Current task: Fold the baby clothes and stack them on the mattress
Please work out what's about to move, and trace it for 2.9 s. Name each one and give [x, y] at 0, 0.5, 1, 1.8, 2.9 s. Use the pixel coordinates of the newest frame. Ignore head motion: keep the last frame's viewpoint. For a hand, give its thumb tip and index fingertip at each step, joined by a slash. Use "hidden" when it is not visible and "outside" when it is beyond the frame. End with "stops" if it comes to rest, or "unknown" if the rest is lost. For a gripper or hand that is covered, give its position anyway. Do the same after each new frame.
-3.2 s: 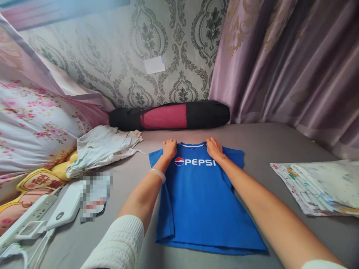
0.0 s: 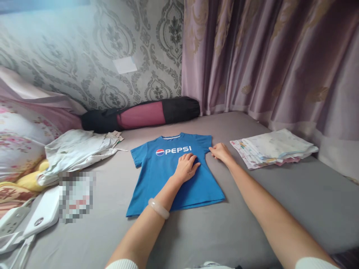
left hand: [200, 163]/[198, 158] [211, 181]/[205, 167] [217, 189]/[214, 173] [200, 175]/[203, 175] [202, 174]/[205, 169]
right hand: [209, 149]/[211, 155] [196, 150]/[194, 148] [184, 139]/[189, 134] [204, 153]/[207, 160] [204, 180]/[220, 185]

